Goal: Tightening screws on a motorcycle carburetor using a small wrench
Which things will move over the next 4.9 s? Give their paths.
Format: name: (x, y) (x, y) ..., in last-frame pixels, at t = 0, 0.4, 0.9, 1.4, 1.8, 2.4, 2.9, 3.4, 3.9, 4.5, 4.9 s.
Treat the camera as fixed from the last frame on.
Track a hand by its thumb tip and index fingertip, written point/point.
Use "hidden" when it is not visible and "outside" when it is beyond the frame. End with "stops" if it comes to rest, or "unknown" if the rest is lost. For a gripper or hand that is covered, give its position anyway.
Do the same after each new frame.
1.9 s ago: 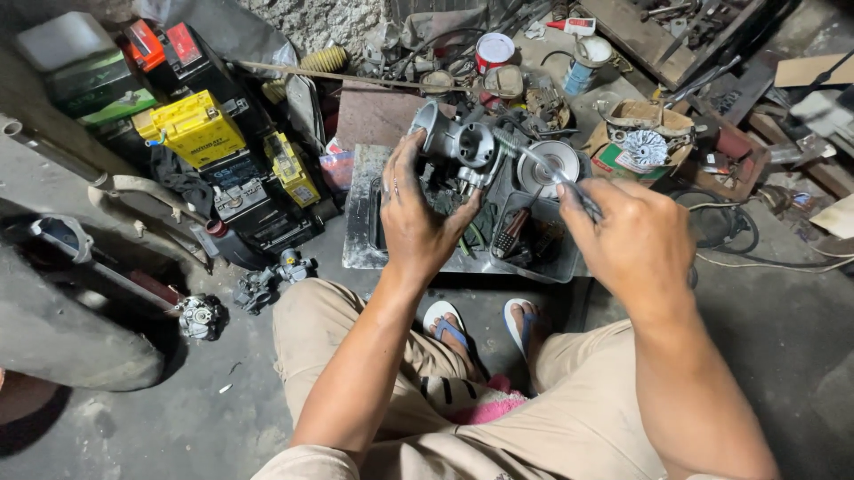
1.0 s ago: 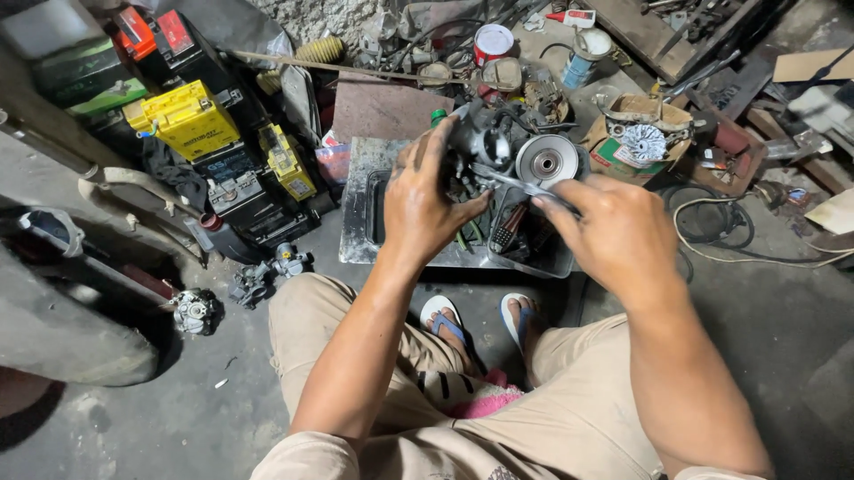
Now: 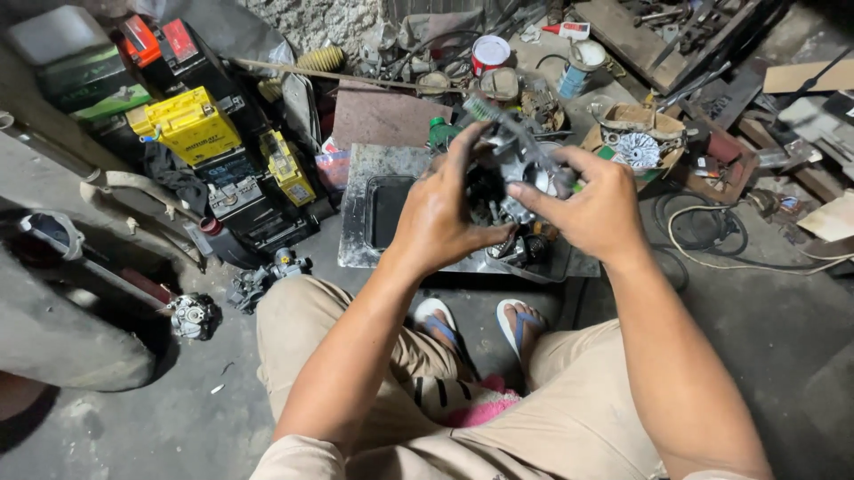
silver motorcycle carburetor: (504, 171) (497, 139) (462, 88) (398, 76) (386, 74) (391, 79) (404, 90) (417, 102) (422, 116) stops
gray cleaning toothbrush: (526, 143) (536, 116) (505, 57) (492, 104) (428, 213) (433, 220) (496, 108) (486, 113) (477, 111) (484, 111) (487, 126)
left hand: (511, 233)/(482, 128) (505, 193)/(493, 83) (455, 111)/(456, 119) (374, 72)/(405, 91) (356, 65)/(388, 82) (350, 69)/(388, 91) (377, 87)/(387, 112) (403, 95)/(395, 115) (424, 115)/(390, 128) (405, 97)/(427, 124) (385, 93)/(431, 127)
right hand: (513, 185)/(542, 168) (528, 155)/(544, 157) (473, 101)/(477, 127) (505, 127)/(495, 134) (434, 217)/(432, 211) (446, 225)/(449, 225) (512, 128)/(509, 128) (500, 128)/(499, 125) (501, 124)/(498, 121) (512, 131)/(515, 127) (507, 139)/(509, 137)

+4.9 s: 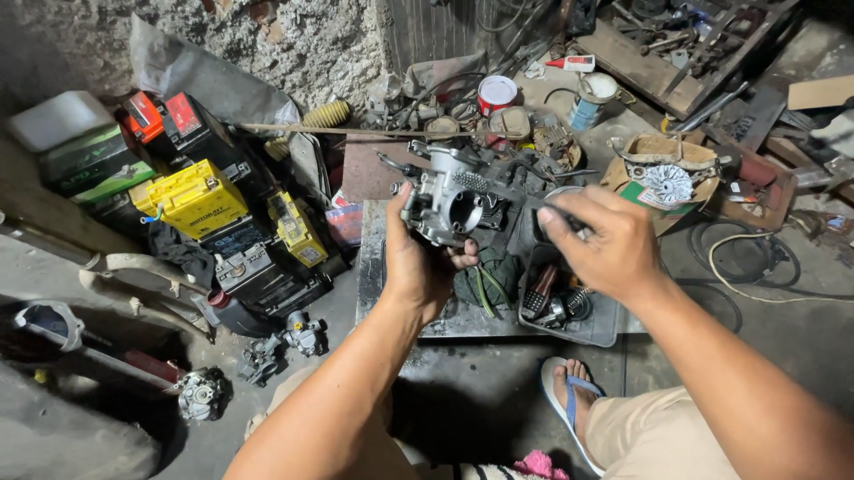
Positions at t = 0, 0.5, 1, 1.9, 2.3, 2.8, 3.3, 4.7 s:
silver motorcycle carburetor: (447, 203) (445, 202) (440, 201) (442, 202) (452, 198) (459, 188) (468, 192) (468, 186)
gray cleaning toothbrush: (520, 199) (533, 201) (533, 192) (530, 205) (531, 192) (532, 190) (534, 188) (519, 211)
left hand: (405, 178)/(456, 205) (392, 181)/(456, 208) (390, 181)/(460, 204) (392, 177)/(463, 201) (407, 179)/(472, 204) (466, 193)/(447, 193) (456, 208)/(431, 195) (480, 235)/(424, 141)
right hand: (546, 213)/(547, 210) (548, 211)/(547, 209) (553, 201)/(550, 194) (546, 212)/(545, 210) (555, 203)/(550, 198) (556, 202)/(552, 195) (564, 208)/(563, 199) (542, 238)/(540, 225)

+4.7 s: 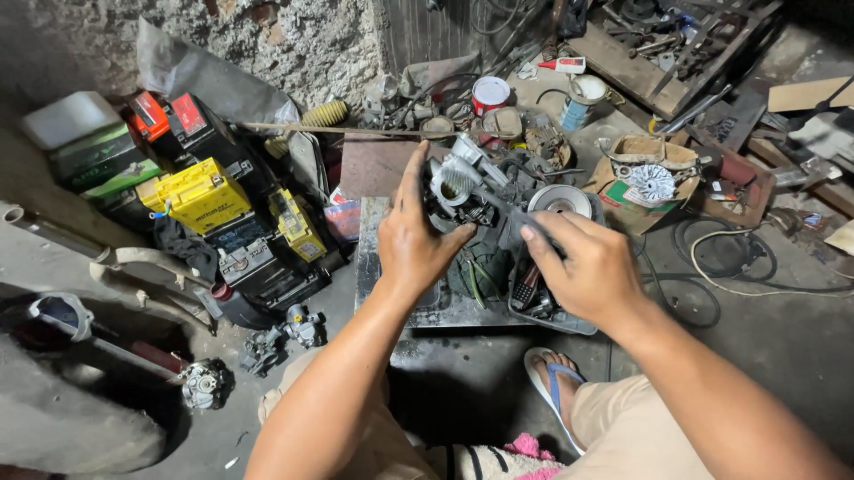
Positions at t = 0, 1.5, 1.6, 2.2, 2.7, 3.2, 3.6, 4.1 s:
gray cleaning toothbrush: (504, 208) (534, 210) (525, 202) (530, 212) (555, 185) (535, 190) stops
right hand: (525, 232)/(524, 221) (545, 225)/(547, 216) (554, 231)/(559, 221) (558, 231)/(565, 226) (593, 210)/(598, 199) (570, 222)/(578, 214) (567, 224)/(573, 215) (558, 218)/(567, 205)

